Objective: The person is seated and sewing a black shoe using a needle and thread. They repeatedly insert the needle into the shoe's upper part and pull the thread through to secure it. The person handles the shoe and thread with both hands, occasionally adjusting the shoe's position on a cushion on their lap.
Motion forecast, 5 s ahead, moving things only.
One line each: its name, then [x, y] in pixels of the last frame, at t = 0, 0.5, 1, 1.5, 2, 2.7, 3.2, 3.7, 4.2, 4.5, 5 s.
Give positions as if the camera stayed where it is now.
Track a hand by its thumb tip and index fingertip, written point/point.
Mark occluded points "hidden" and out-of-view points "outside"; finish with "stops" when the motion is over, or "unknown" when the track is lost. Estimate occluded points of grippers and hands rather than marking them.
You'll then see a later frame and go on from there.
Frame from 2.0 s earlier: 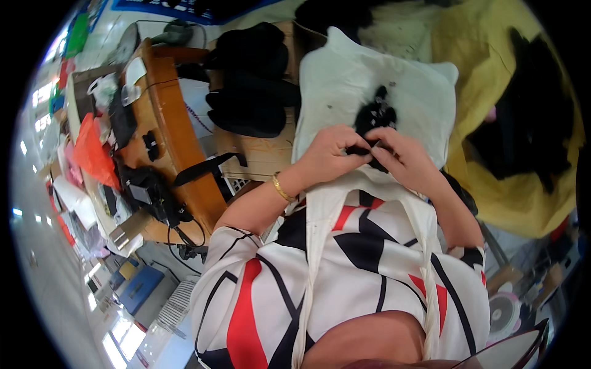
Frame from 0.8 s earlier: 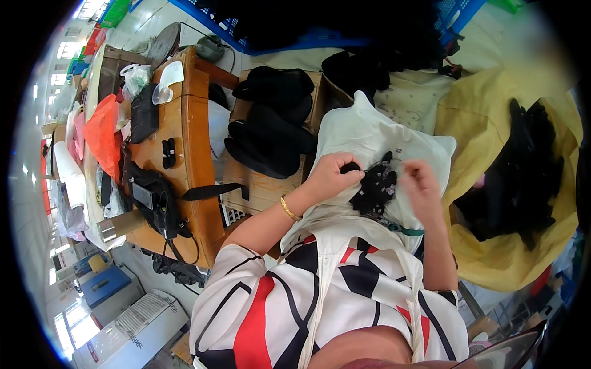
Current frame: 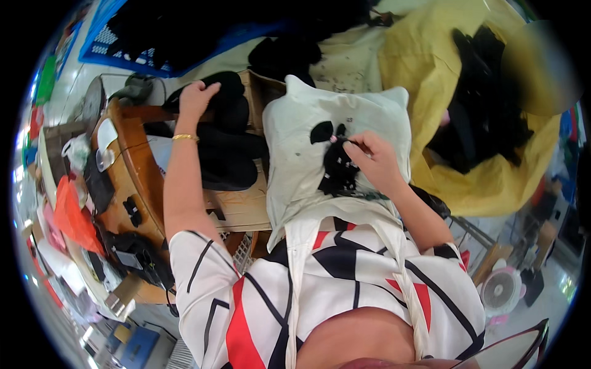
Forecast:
black cloth shoe: [214, 90] [295, 138] [295, 148] [294, 147] [293, 147] [294, 147] [292, 145] [289, 148] [300, 150] [301, 155] [341, 165]
small black bow with pink bead: [332, 138] [317, 143] [314, 161] [311, 165] [310, 164] [310, 164] [308, 163] hidden hidden hidden [349, 172]
sewing needle with black thread: hidden hidden hidden [319, 160] [312, 152] [313, 152] [311, 152] [306, 144] [318, 148] [339, 155] [370, 167]
left hand: [220, 85]/[205, 97] [297, 151]/[294, 152] [297, 150]/[301, 153] [305, 148]/[307, 146] [303, 149]/[307, 149] [305, 152]/[307, 147] [301, 148]/[300, 155] [308, 152]/[312, 149] [318, 156]/[321, 152] [330, 167]/[332, 163] [344, 175]/[353, 165]
right hand: [348, 149]/[350, 146] [334, 155]/[335, 153] [336, 169]/[334, 165] [330, 164]/[331, 166] [323, 159]/[320, 153] [322, 157]/[319, 153] [320, 159]/[318, 153] [314, 148]/[318, 144] [335, 160]/[341, 153] [338, 158]/[340, 155] [382, 154]/[373, 160]

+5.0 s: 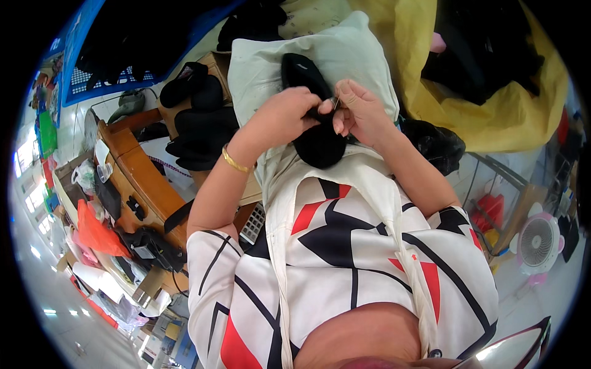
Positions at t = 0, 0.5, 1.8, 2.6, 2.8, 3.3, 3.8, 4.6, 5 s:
small black bow with pink bead: [316, 113] [310, 115] [304, 124] [319, 121] [321, 121] [321, 122] [318, 125] [319, 141] [319, 140]
sewing needle with black thread: [335, 101] [402, 80] [313, 123] [327, 126] [330, 126] [329, 129] [331, 126] [335, 119] [380, 140]
left hand: [312, 117]/[319, 103] [322, 122]/[313, 122] [298, 117]/[304, 119] [317, 127]/[314, 122] [318, 127]/[316, 121] [320, 129]/[318, 125] [325, 131]/[324, 126] [326, 144]/[324, 133] [321, 144]/[321, 135]
right hand: [344, 81]/[337, 91] [406, 72]/[401, 75] [329, 130]/[323, 124] [329, 130]/[332, 134] [333, 130]/[330, 130] [331, 132]/[329, 131] [321, 126]/[319, 120] [339, 107]/[338, 121] [395, 123]/[390, 135]

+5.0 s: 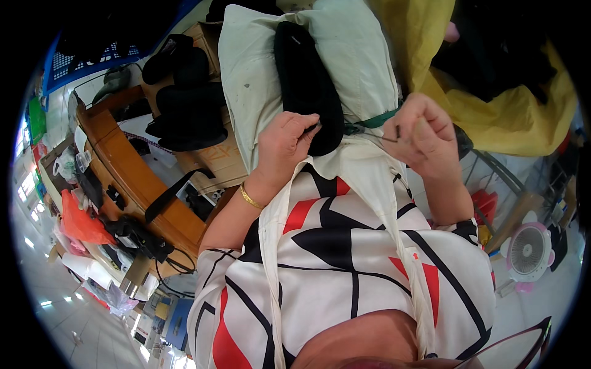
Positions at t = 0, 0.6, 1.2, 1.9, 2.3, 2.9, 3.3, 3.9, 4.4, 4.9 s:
sewing needle with black thread: [392, 139] [321, 113] [320, 115] [300, 116] [305, 85] [314, 113] [319, 122] [316, 122] [315, 121] [302, 115]
left hand: [316, 130]/[316, 120] [309, 135]/[318, 125] [311, 135]/[316, 126] [307, 136]/[314, 125] [304, 132]/[309, 121] [309, 128]/[304, 121] [309, 128]/[302, 124] [305, 130]/[302, 124] [304, 129]/[300, 122] [307, 139]/[308, 123]
right hand: [413, 122]/[404, 135] [339, 115]/[331, 110] [336, 115]/[328, 110] [308, 109]/[311, 105] [301, 75]/[304, 85] [332, 116]/[329, 111] [337, 128]/[328, 120] [332, 131]/[329, 123] [325, 130]/[331, 123] [310, 113]/[315, 109]

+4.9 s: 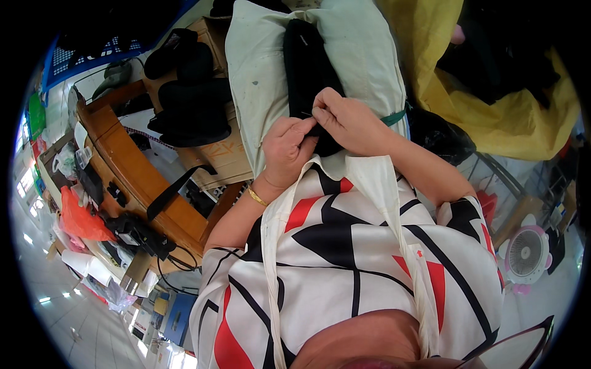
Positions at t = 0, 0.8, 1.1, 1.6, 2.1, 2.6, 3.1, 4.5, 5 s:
black cloth shoe: [312, 85] [314, 84] [316, 96] [321, 117] [319, 96] [316, 86] [232, 78] [263, 94] [270, 94]
small black bow with pink bead: hidden hidden [322, 123] [323, 125] [321, 117] [325, 111] [211, 110] [239, 73] [242, 76]
sewing needle with black thread: [310, 114] [287, 92] [286, 71] [257, 49] [284, 13] [325, 63] [324, 95] [305, 93] [284, 152]
left hand: [314, 139]/[316, 123] [314, 136]/[315, 126] [315, 133]/[311, 120] [316, 131]/[312, 122] [312, 116]/[306, 119] [317, 137]/[293, 138] [177, 87]/[184, 65] [233, 55]/[218, 70] [251, 64]/[233, 75]
right hand: [318, 113]/[323, 109] [297, 99]/[307, 95] [289, 70]/[298, 86] [260, 49]/[262, 62] [296, 20]/[291, 27] [341, 63]/[328, 58] [342, 78]/[332, 84] [306, 99]/[314, 97] [297, 153]/[293, 147]

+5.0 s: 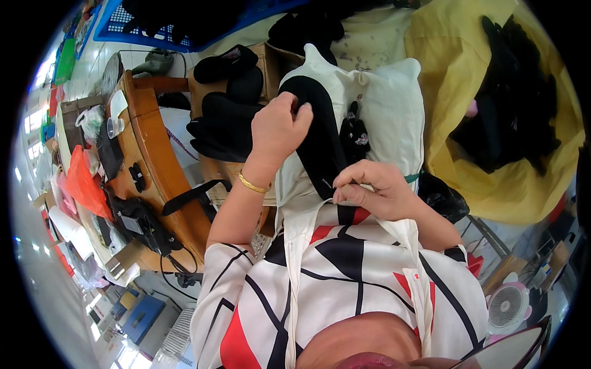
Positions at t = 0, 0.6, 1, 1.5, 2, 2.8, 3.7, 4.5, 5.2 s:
black cloth shoe: [319, 137] [314, 139] [314, 139] [313, 140] [314, 140] [316, 140] [318, 137] [323, 141] [336, 182]
small black bow with pink bead: [301, 114] [301, 118] [301, 117] [300, 116] [301, 116] [299, 117] [300, 118] [332, 138] [357, 155]
sewing needle with black thread: [332, 187] [313, 117] [308, 117] [305, 115] [305, 114] [298, 103] [345, 95] [339, 115] [380, 166]
left hand: [312, 107]/[293, 110] [298, 108]/[296, 111] [298, 110]/[297, 112] [296, 109]/[298, 113] [296, 108]/[298, 112] [300, 109]/[303, 111] [305, 109]/[299, 116] [312, 122]/[312, 108] [346, 158]/[361, 149]
right hand: [343, 190]/[340, 185] [323, 130]/[324, 128] [322, 128]/[320, 126] [316, 126]/[319, 121] [322, 126]/[323, 121] [311, 111]/[314, 104] [352, 102]/[359, 97] [342, 130]/[363, 136] [384, 181]/[398, 185]

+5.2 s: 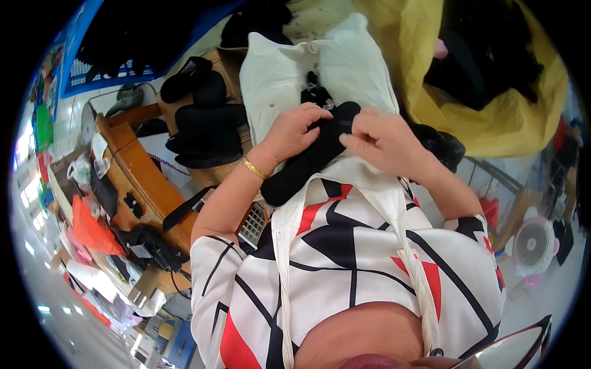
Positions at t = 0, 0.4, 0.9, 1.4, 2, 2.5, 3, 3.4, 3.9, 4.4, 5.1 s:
black cloth shoe: [311, 155] [314, 156] [318, 154] [314, 157] [324, 152] [327, 153] [325, 155] [327, 154] [329, 152] [331, 151] [304, 140]
small black bow with pink bead: [325, 123] [326, 124] [328, 125] [328, 122] [328, 119] [332, 120] [331, 127] [329, 134] [331, 130] [318, 118] [300, 102]
sewing needle with black thread: [344, 124] [353, 115] [332, 120] [336, 115] [341, 109] [368, 119] [336, 133] [330, 130] [336, 107] [333, 105] [353, 115]
left hand: [315, 129]/[327, 115] [338, 118]/[325, 125] [326, 131]/[319, 134] [323, 128]/[321, 131] [330, 130]/[314, 132] [335, 128]/[324, 116] [333, 125]/[330, 132] [328, 129]/[324, 132] [328, 132]/[326, 135] [332, 128]/[331, 124] [300, 113]/[295, 115]
right hand: [352, 137]/[369, 138] [364, 124]/[360, 119] [341, 121]/[343, 118] [329, 127]/[330, 123] [348, 112]/[353, 109] [377, 117]/[370, 113] [347, 141]/[349, 138] [345, 131]/[345, 128] [343, 120]/[343, 117] [345, 111]/[345, 110] [359, 123]/[363, 115]

